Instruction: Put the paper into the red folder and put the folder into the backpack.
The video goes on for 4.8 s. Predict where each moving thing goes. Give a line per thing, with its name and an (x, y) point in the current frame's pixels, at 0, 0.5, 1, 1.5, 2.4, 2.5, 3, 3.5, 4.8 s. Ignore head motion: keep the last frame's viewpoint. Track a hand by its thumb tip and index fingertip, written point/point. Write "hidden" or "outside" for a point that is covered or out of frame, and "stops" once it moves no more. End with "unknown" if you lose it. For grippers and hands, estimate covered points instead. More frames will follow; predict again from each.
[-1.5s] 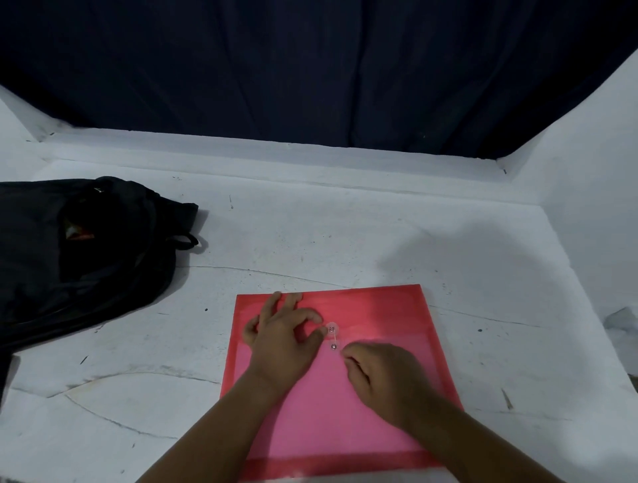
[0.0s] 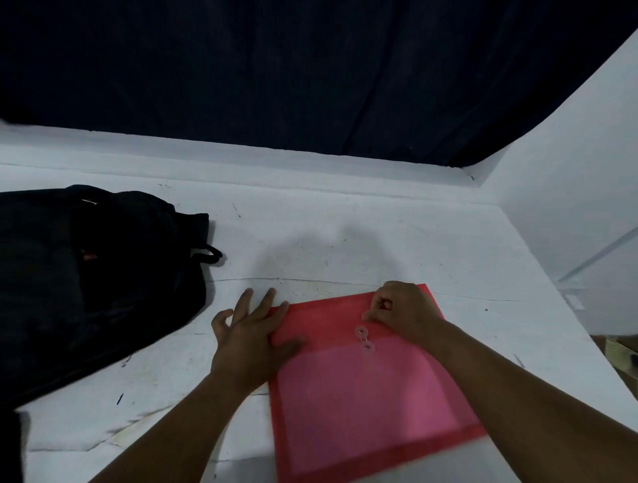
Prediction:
red plastic string-tie folder: (367, 376) (365, 382) (366, 384) (364, 376) (367, 375) (366, 375) (365, 375) (366, 376) (328, 330)
left hand: (305, 336)/(286, 298) (307, 334)/(286, 298) (308, 336)/(285, 299) (307, 335)/(285, 300) (307, 338)/(284, 302) (307, 337)/(284, 302) (305, 337)/(285, 302) (307, 335)/(284, 299) (225, 332)/(224, 295)
right hand: (361, 318)/(377, 317) (388, 347)/(388, 351) (361, 356)/(363, 365) (360, 333)/(363, 341) (366, 361)/(374, 368) (358, 359)/(366, 368) (373, 354)/(358, 344) (361, 352)/(357, 339) (405, 339)/(392, 308)

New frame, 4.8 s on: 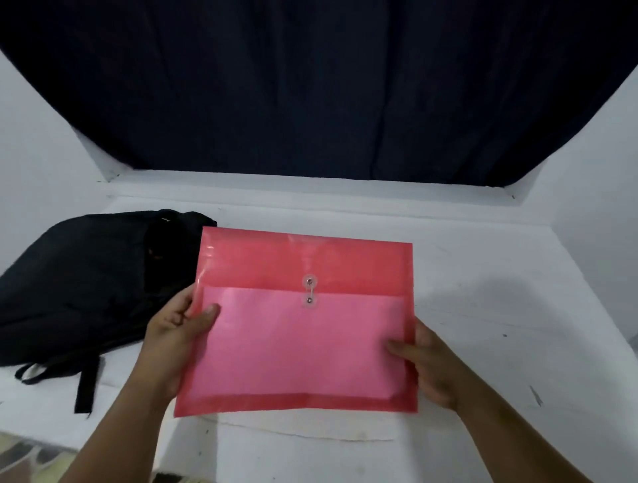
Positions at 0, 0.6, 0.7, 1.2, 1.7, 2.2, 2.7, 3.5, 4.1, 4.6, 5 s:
red plastic string-tie folder: (303, 323) (277, 219) (272, 213) (267, 223) (248, 255) (241, 267) (235, 273) (217, 280) (145, 271) (142, 297) (155, 307)
black backpack: (95, 284) (95, 284) (44, 264) outside outside (34, 294) (47, 291) (24, 282) (19, 278) (24, 286) outside
left hand: (216, 309)/(219, 282) (189, 284)/(176, 271) (204, 281)/(182, 262) (106, 274)/(113, 277) (66, 260)/(14, 249) (132, 308)/(122, 276) (119, 323)/(117, 311) (103, 300)/(98, 307) (78, 300)/(77, 298) (92, 321)/(90, 314) (80, 271)/(50, 250)
right hand: (378, 341)/(378, 315) (318, 254)/(327, 234) (309, 247)/(320, 229) (291, 257)/(310, 238) (284, 271)/(291, 246) (290, 273)/(284, 250) (286, 274)/(279, 251) (276, 246)/(267, 244) (184, 268)/(175, 257) (148, 306)/(159, 289) (187, 330)/(183, 316)

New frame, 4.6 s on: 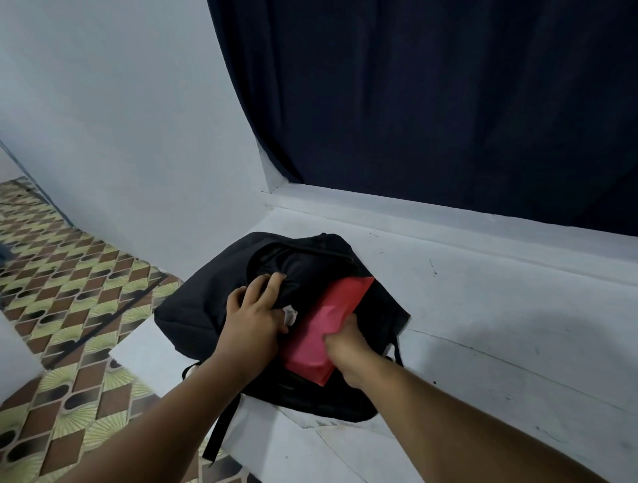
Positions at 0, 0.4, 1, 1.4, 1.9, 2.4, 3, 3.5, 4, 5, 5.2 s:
red plastic string-tie folder: (319, 327) (334, 343) hidden hidden hidden hidden hidden hidden hidden hidden hidden
black backpack: (269, 319) (278, 322) (294, 334) (294, 333) (280, 321) (287, 304) (270, 301) (289, 310) (299, 309) (281, 307) (274, 306)
left hand: (277, 342)/(279, 337) (295, 302)/(275, 275) (363, 406)/(354, 365) (314, 307)/(317, 309) (320, 258)/(326, 262) (359, 267)/(357, 272) (358, 250)/(355, 256) (346, 260)/(349, 265) (357, 260)/(353, 266) (382, 283)/(395, 281) (402, 352)/(414, 364)
right hand: (324, 337)/(329, 317) (367, 380)/(357, 358) (399, 398)/(390, 397) (374, 285)/(361, 279) (362, 281)/(366, 288) (354, 316)/(347, 319) (324, 361)/(324, 348) (371, 265)/(363, 261) (366, 271)/(364, 272) (422, 381)/(414, 385) (421, 384)/(409, 382)

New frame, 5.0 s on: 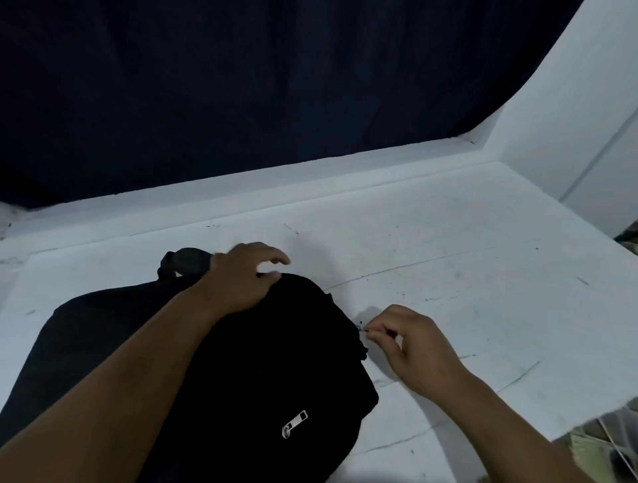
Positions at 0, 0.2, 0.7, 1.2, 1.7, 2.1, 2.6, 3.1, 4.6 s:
black backpack: (194, 383) (179, 386) (200, 421) (243, 421) (244, 415) (233, 393) (226, 370) (202, 368) (359, 121)
left hand: (279, 269)/(290, 260) (336, 320)/(349, 322) (335, 350)/(351, 332) (376, 393)/(370, 395) (330, 456)/(336, 467) outside (87, 454)/outside (95, 342)/(92, 366) (298, 172)/(272, 138)
right hand: (371, 330)/(368, 339) (369, 333)/(361, 340) (385, 377)/(381, 382) (397, 337)/(369, 384) (357, 356)/(374, 370) (352, 317)/(359, 332) (346, 298)/(355, 280) (307, 312)/(313, 308) (424, 158)/(426, 112)

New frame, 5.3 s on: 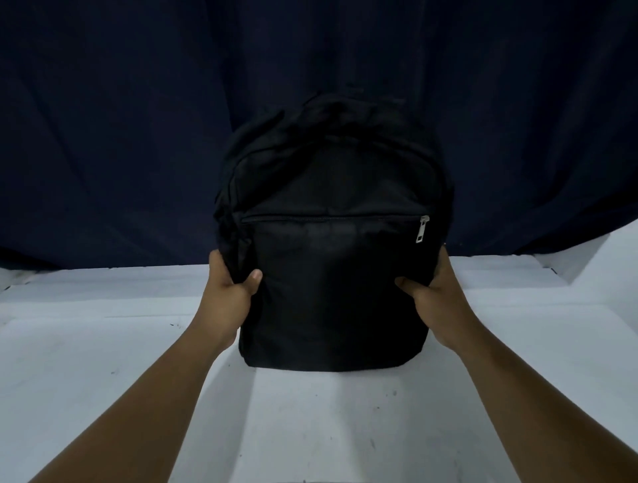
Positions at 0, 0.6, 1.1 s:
left hand: (256, 268)/(243, 247) (251, 283)/(233, 263) (249, 298)/(242, 287)
right hand: (394, 278)/(414, 234) (407, 296)/(423, 267) (410, 290)/(425, 267)

